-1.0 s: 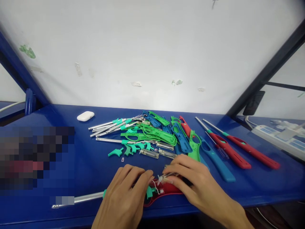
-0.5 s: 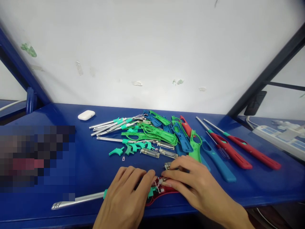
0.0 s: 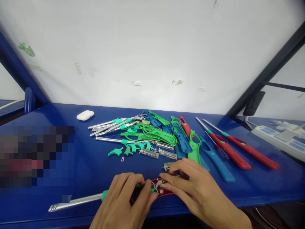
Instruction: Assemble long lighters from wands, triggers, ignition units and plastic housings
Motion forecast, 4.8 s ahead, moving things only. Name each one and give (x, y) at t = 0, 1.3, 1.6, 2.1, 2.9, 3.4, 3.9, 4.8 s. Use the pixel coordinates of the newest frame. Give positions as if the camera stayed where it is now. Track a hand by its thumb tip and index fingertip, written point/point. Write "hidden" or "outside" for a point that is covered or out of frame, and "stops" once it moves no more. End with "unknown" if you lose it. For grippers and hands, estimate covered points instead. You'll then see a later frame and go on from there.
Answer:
red long lighter body with metal wand: (133, 192) (134, 190) hidden hidden (128, 193) (130, 192) (129, 193) (126, 193)
red housing cover half: (185, 126) (185, 126) (185, 126) (185, 126) (185, 123) (184, 105) (180, 120) (158, 191)
left hand: (150, 192)/(152, 185) (157, 210)/(159, 188) unknown
right hand: (168, 186)/(159, 178) (177, 197)/(169, 178) (211, 155)/(208, 150) (212, 143)/(211, 140) (182, 122)/(183, 123) (181, 109)/(181, 107) unknown

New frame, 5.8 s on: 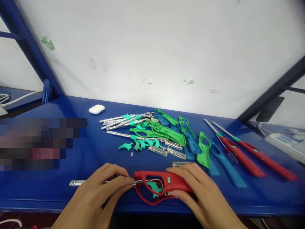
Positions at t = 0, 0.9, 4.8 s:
red long lighter body with metal wand: (137, 184) (136, 185) (150, 185)
red housing cover half: (166, 183) (163, 190) (169, 191)
left hand: (132, 184)/(136, 184) (131, 191)/(139, 177) unknown
right hand: (172, 189)/(167, 172) (165, 196)/(161, 177) (172, 193)/(169, 186)

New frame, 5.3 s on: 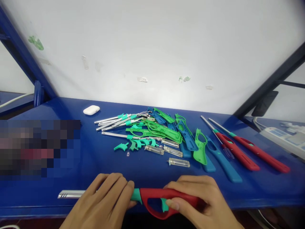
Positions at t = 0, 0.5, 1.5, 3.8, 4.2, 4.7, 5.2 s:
red long lighter body with metal wand: (142, 196) (144, 188) (137, 185) (130, 175) (140, 176) stops
red housing cover half: (168, 199) (170, 193) (161, 186) (153, 175) stops
screwdriver with purple handle: (224, 148) (224, 148) (224, 148) (225, 144) (226, 146) (239, 137) (240, 140)
right hand: (164, 197)/(163, 200) (170, 186)/(166, 180) (170, 197)/(164, 175) (221, 146)/(224, 145) (223, 145)/(226, 148) (238, 141)/(238, 142) (241, 143)/(239, 139)

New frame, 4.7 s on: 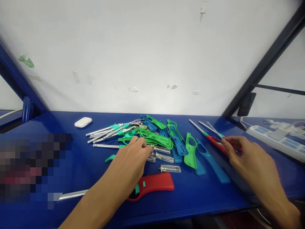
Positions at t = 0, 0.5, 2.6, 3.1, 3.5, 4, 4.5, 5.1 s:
red long lighter body with metal wand: (131, 188) (131, 188) (117, 200) stops
screwdriver with purple handle: (225, 139) (225, 142) (159, 150) (179, 166) (184, 174) (185, 182) (185, 182) (193, 182)
tiny metal screw: hidden hidden hidden (163, 182) (157, 178) (151, 175) (151, 175) (155, 181)
left hand: (143, 153)/(146, 158) (148, 155)/(146, 152) (132, 202)/(139, 182) (157, 191)/(159, 175) (158, 184)/(168, 187) (139, 180)/(149, 171) (139, 180)/(151, 172) (141, 181)/(155, 177)
right hand: (223, 143)/(225, 143) (225, 146)/(224, 142) (149, 152)/(151, 154) (158, 172)/(163, 181) (162, 176)/(165, 181) (184, 184)/(186, 191) (182, 181)/(185, 189) (184, 184)/(194, 181)

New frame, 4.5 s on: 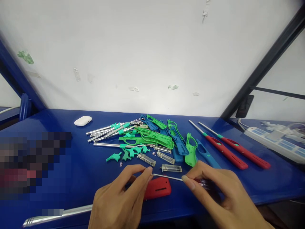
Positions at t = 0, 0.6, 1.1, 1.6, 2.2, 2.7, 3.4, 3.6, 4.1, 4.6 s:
screwdriver with purple handle: (186, 181) (194, 180) (211, 179) (193, 169) (183, 161) (180, 158) (175, 158) (170, 160) (175, 163) (175, 163)
tiny metal screw: (153, 174) (157, 179) hidden hidden hidden hidden hidden hidden hidden hidden
left hand: (141, 179)/(153, 171) (143, 180)/(157, 176) (157, 183)/(167, 181) (162, 179)/(168, 185) (160, 176)/(169, 182) (159, 177)/(166, 185) (161, 186)/(169, 178) (161, 187)/(167, 181) (161, 186)/(167, 175) (162, 188)/(168, 180)
right hand: (184, 180)/(186, 188) (186, 182)/(196, 180) (217, 179)/(203, 181) (186, 167)/(184, 175) (176, 159)/(176, 169) (171, 157)/(173, 169) (174, 166)/(154, 160) (172, 163)/(156, 146) (172, 164)/(164, 152) (173, 166)/(163, 152)

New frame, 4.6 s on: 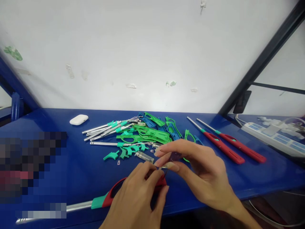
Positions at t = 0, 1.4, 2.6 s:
screwdriver with purple handle: (172, 161) (173, 164) (174, 172)
right hand: (171, 163)/(160, 149) (181, 162)/(163, 155) (180, 168)/(165, 163)

